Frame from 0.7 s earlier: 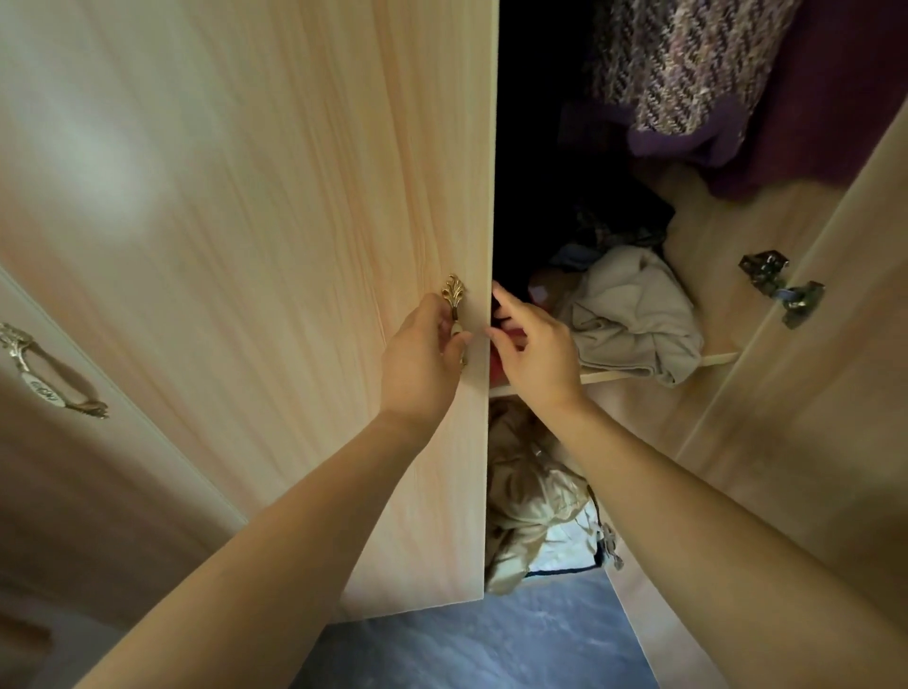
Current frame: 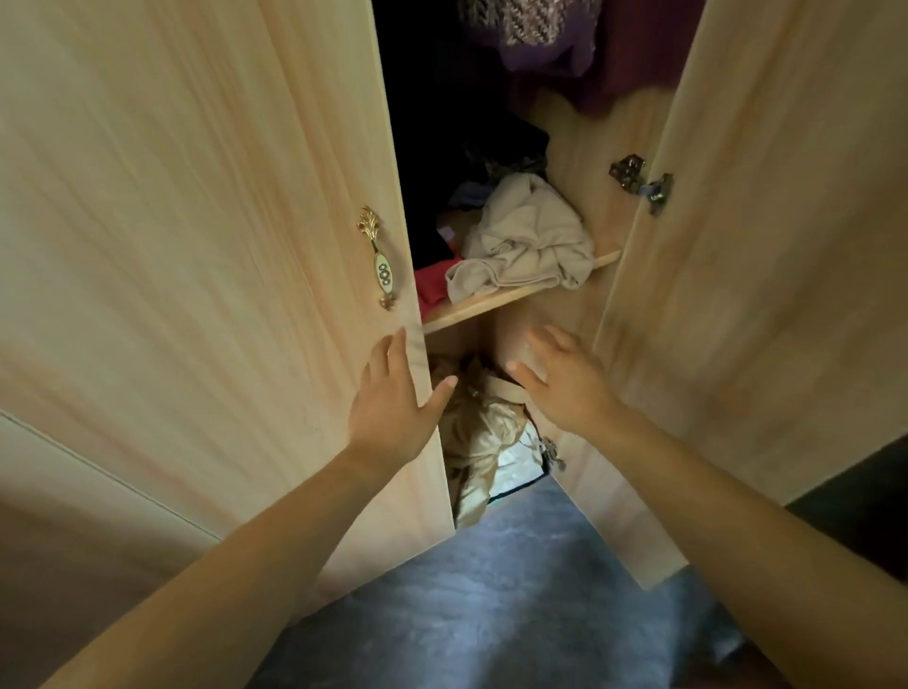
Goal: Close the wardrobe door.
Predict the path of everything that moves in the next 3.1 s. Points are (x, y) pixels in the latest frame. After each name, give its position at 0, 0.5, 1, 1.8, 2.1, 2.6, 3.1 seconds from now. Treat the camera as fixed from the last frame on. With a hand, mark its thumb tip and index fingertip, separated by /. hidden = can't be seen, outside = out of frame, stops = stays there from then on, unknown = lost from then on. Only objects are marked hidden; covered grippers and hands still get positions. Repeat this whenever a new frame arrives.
light wooden wardrobe door with brass handle: (766, 270) (766, 270) (766, 270) (726, 270) (651, 267) (552, 255) (532, 232)
left hand: (450, 374)/(399, 327) (741, 450)/(696, 380) outside outside (823, 423)/(830, 384) (571, 370)/(572, 317) (444, 284)/(420, 249)
right hand: (511, 359)/(529, 325) (834, 480)/(870, 440) outside outside (847, 389)/(817, 344) (606, 336)/(596, 315) (484, 283)/(478, 263)

